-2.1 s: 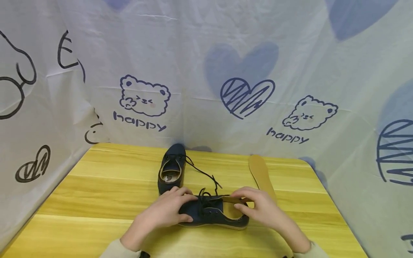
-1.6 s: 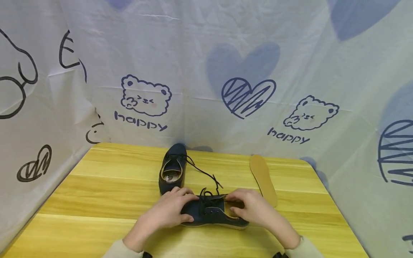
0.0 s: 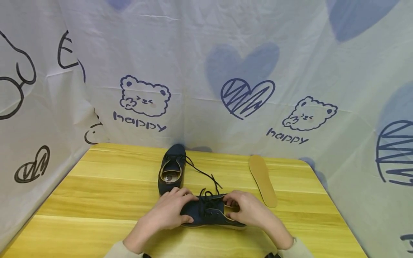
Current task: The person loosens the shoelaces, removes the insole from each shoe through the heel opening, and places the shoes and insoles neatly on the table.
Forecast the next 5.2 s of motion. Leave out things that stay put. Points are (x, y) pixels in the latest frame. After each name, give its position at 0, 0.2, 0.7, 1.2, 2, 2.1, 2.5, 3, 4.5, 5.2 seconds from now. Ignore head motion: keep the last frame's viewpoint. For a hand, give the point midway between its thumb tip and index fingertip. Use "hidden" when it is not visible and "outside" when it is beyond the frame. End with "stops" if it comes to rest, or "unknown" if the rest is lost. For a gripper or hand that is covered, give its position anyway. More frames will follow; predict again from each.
right hand: (223, 205) (224, 206) (224, 204) (224, 202) (222, 199) (221, 198) (220, 196) (221, 197) (231, 198) (235, 200)

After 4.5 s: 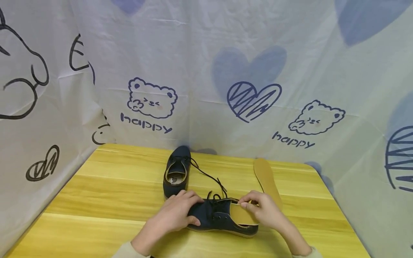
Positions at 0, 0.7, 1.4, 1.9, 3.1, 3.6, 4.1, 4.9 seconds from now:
tan insole: (236, 214) (237, 214) (234, 213) (234, 213) (234, 213) (236, 213) (238, 213) (245, 214)
right hand: (236, 201) (240, 203) (238, 218) (239, 218) (242, 216) (246, 216) (252, 217) (262, 216)

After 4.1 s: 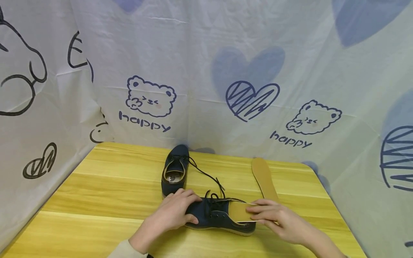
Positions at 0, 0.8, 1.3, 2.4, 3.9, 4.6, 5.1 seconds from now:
tan insole: (236, 211) (243, 212) (248, 212) (264, 213) (273, 191) (284, 172) (289, 172)
right hand: (249, 215) (260, 214) (266, 215) (282, 216) (292, 208) (291, 189) (293, 184)

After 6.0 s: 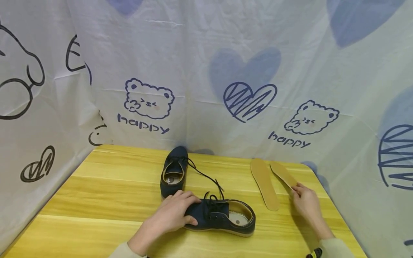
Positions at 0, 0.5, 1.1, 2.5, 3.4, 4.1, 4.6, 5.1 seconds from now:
navy lace-up shoe: (216, 216) (216, 217) (216, 217) (216, 216) (221, 213) (219, 212) (216, 209) (213, 203)
left hand: (199, 208) (199, 208) (199, 208) (218, 214) (218, 206) (209, 206) (213, 216) (211, 211)
right hand: (287, 186) (280, 190) (281, 184) (240, 198) (245, 204) (237, 208) (229, 207) (223, 204)

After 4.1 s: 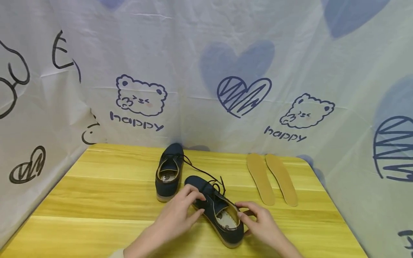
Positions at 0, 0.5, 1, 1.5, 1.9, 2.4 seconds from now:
navy lace-up shoe: (214, 209) (211, 206) (208, 200) (208, 189) (207, 181) hidden
left hand: (204, 203) (208, 213) (206, 208) (203, 195) (203, 185) unknown
right hand: (233, 204) (224, 203) (218, 200) (216, 193) (215, 184) unknown

